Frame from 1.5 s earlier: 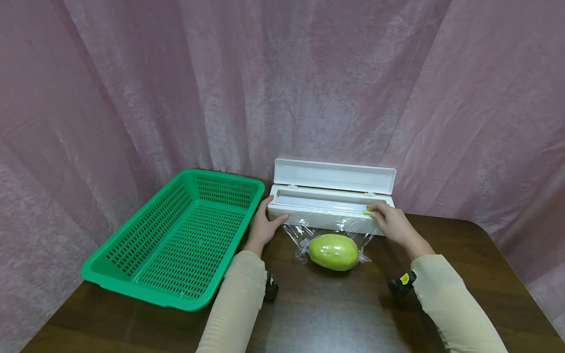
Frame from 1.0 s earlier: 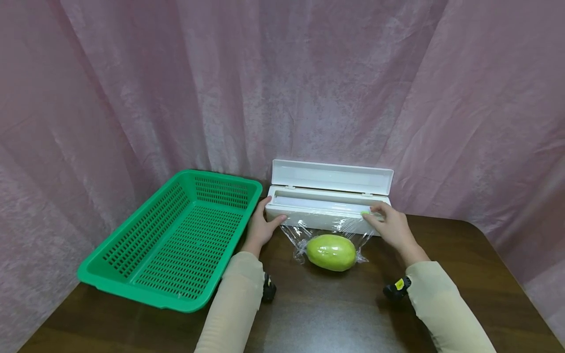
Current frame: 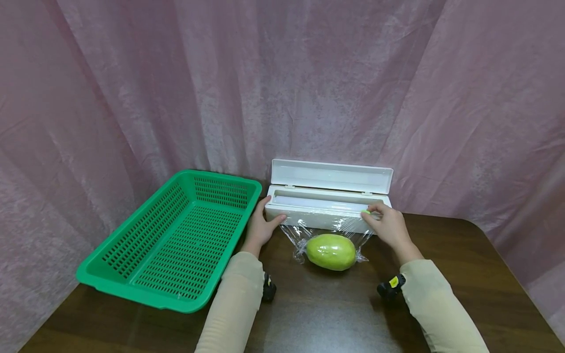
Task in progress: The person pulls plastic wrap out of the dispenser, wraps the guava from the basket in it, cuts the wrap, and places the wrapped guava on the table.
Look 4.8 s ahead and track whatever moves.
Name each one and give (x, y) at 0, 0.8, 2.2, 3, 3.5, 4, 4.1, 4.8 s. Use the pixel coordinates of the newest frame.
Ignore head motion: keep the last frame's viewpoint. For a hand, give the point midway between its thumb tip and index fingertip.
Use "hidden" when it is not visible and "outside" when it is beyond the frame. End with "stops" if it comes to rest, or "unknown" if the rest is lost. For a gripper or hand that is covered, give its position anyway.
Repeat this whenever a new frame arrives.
small green slide cutter: (366, 212) (370, 212) (375, 213) (377, 214) (380, 214) (383, 215) (383, 215) (390, 215)
right hand: (361, 212) (364, 212) (370, 213) (373, 213) (375, 214) (376, 213) (376, 213) (383, 213)

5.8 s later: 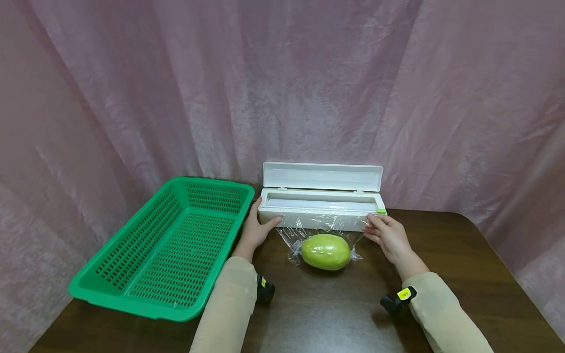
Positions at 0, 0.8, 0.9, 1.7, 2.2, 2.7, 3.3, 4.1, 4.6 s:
sheet of clear plastic wrap: (322, 230) (324, 231) (324, 231) (327, 233) (327, 234) (327, 239) (326, 242) stops
left hand: (267, 206) (268, 212) (270, 213) (287, 227) (288, 230) (282, 233) (279, 237) (296, 237) (294, 236)
right hand: (364, 216) (369, 222) (370, 223) (372, 228) (367, 231) (368, 244) (368, 247) (353, 241) (350, 248)

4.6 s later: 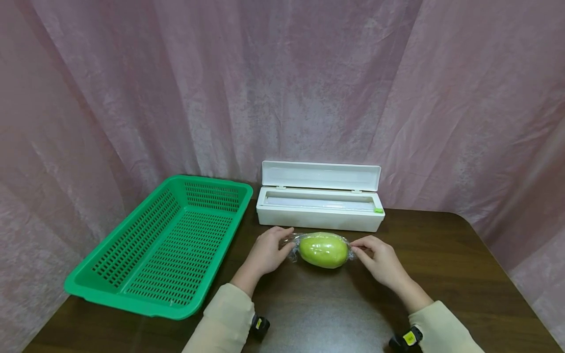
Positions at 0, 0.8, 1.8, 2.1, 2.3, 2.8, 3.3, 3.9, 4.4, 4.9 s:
left hand: (292, 235) (329, 247) (323, 244) stops
right hand: (348, 247) (354, 248) (361, 242) (345, 242) (343, 244) (344, 246) (342, 242) (339, 243) (341, 238) (343, 235)

